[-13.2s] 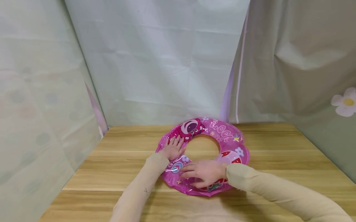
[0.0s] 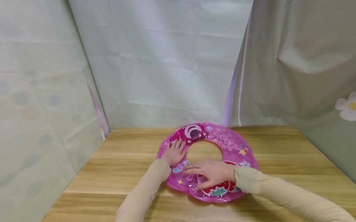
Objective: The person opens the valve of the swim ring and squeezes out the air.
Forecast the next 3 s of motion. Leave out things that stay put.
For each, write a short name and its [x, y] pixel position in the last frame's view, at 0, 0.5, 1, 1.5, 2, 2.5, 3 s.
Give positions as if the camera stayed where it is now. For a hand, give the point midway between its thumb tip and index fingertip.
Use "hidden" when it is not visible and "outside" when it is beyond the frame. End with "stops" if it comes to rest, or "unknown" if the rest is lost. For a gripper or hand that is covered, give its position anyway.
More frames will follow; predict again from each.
right hand: [184, 182] [181, 189] unknown

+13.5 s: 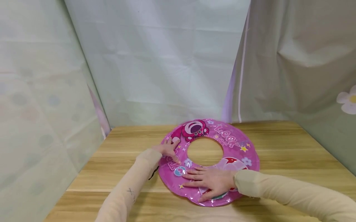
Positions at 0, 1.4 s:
right hand: [186, 193] [213, 157]

